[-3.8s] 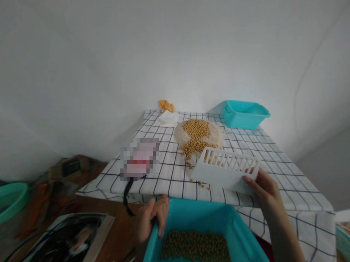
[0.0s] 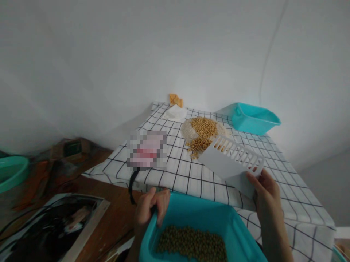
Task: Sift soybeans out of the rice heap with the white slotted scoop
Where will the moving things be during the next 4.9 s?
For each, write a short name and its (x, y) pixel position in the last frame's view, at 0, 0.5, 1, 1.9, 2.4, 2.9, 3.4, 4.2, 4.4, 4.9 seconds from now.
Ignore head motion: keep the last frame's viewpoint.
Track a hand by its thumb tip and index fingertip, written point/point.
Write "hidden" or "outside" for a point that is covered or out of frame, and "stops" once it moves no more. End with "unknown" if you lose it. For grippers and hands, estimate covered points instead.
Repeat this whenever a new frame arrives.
white slotted scoop: (232, 162) (237, 161) (233, 159) (241, 163) (248, 161) (247, 152) (238, 155) (236, 158) (236, 157) (225, 163)
teal plastic tub with soybeans: hidden (199, 233) (199, 233) (190, 231) (191, 229) (203, 227) (205, 229) (197, 230) (196, 230) (202, 234)
right hand: (245, 173)/(245, 168) (251, 173)/(252, 169) (246, 172)/(246, 168) (256, 177)/(256, 169) (263, 175)/(264, 170) (255, 163)/(256, 159) (253, 164)/(252, 159) (253, 166)/(252, 158) (253, 167)/(252, 160) (243, 170)/(240, 162)

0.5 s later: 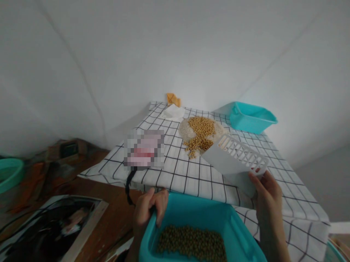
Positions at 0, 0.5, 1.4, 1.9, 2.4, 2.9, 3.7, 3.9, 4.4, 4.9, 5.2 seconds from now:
white slotted scoop: (235, 160) (231, 159) (238, 163) (246, 160) (245, 151) (236, 154) (234, 157) (234, 156) (223, 162) (216, 177) (215, 164)
teal plastic tub with soybeans: (197, 233) (197, 232) (188, 230) (189, 229) (201, 226) (203, 228) (195, 229) (194, 230) (200, 234) (191, 230) (186, 229)
left hand: (154, 188)/(153, 228) (153, 188)/(153, 228) (145, 188)/(150, 227) (148, 186)/(152, 227) (162, 186)/(165, 230) (162, 186)/(161, 229) (153, 188)/(155, 225) (151, 188)/(155, 226) (156, 189)/(161, 229) (148, 188)/(154, 226) (142, 187)/(148, 223)
right hand: (249, 172)/(250, 168) (243, 171)/(244, 167) (254, 175)/(253, 168) (261, 173)/(261, 168) (253, 162)/(254, 158) (251, 163)/(250, 158) (251, 165)/(249, 157) (251, 166)/(249, 159) (241, 169)/(238, 161) (236, 175)/(231, 168) (232, 171)/(230, 164)

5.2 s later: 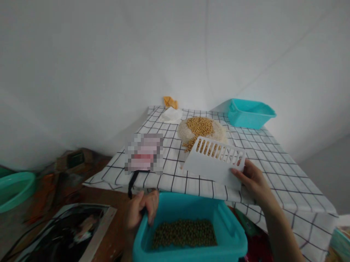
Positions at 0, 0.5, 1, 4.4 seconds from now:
white slotted scoop: (215, 162) (221, 168) (244, 141) (256, 173)
teal plastic tub with soybeans: (189, 228) (186, 228) (198, 230) (218, 229)
left hand: (143, 190)/(151, 224) (141, 190)/(149, 227) (155, 188)/(158, 230) (169, 189)/(172, 229)
right hand: (231, 168)/(229, 161) (238, 170)/(237, 161) (253, 151)/(255, 149) (270, 185)/(271, 183)

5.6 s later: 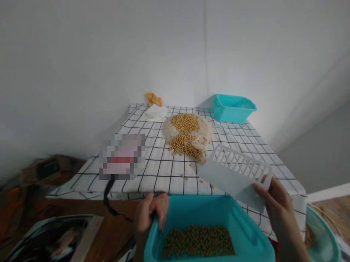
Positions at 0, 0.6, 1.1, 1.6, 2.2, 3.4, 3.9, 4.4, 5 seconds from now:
white slotted scoop: (237, 174) (232, 162) (212, 163) (237, 144) (221, 146) (238, 165) (228, 171) (197, 158) (233, 150)
teal plastic tub with soybeans: (205, 232) (200, 231) (194, 231) (196, 228) (194, 229) (193, 237) (188, 236) (174, 235) (178, 236)
left hand: (154, 190)/(161, 230) (148, 192)/(160, 233) (142, 193)/(156, 235) (143, 192)/(156, 231) (144, 192)/(156, 232) (140, 193)/(148, 236) (134, 193)/(143, 236) (123, 194)/(132, 235) (129, 194)/(139, 236)
right hand: (255, 184)/(254, 174) (248, 170)/(249, 164) (228, 169)/(226, 162) (250, 158)/(252, 155) (234, 154)/(237, 151) (253, 173)/(257, 168) (244, 176)/(244, 167) (211, 164)/(212, 158) (243, 161)/(248, 159)

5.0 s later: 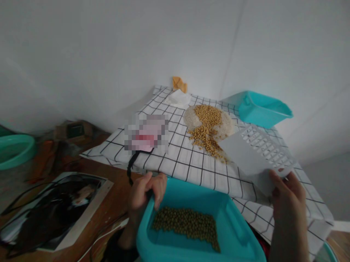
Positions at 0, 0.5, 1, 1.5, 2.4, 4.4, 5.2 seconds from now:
white slotted scoop: (257, 155) (246, 155) (247, 155) (252, 161) (250, 185) (233, 161) (223, 164)
teal plastic tub with soybeans: (194, 224) (206, 228) (207, 229) (213, 229) (201, 219) (200, 226) (196, 224)
left hand: (151, 171)/(156, 212) (160, 173)/(166, 214) (162, 173)/(167, 213) (170, 174)/(175, 211) (162, 171)/(164, 204) (155, 171)/(158, 211) (151, 172)/(156, 211)
right hand: (268, 169)/(273, 169) (260, 169)/(263, 166) (261, 170)/(265, 170) (269, 178)/(271, 175) (276, 196)/(275, 187) (252, 172)/(252, 165) (243, 169)/(242, 159)

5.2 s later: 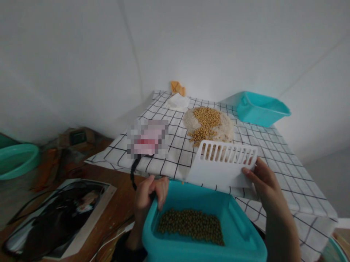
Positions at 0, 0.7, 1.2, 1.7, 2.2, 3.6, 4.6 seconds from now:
white slotted scoop: (223, 164) (242, 111) (226, 115) (230, 120) (241, 123) (280, 168) (282, 178)
teal plastic tub with soybeans: (199, 224) (203, 211) (203, 210) (207, 213) (212, 216) (217, 225) (217, 226)
left hand: (154, 175)/(159, 212) (162, 173)/(163, 210) (161, 177)/(167, 212) (163, 174)/(166, 212) (169, 175)/(173, 215) (173, 177)/(180, 213) (174, 178)/(181, 213)
right hand: (243, 168)/(241, 158) (250, 114)/(251, 113) (236, 115)/(235, 113) (241, 125)/(241, 121) (254, 130)/(257, 125) (293, 188)/(300, 189) (297, 194)/(301, 195)

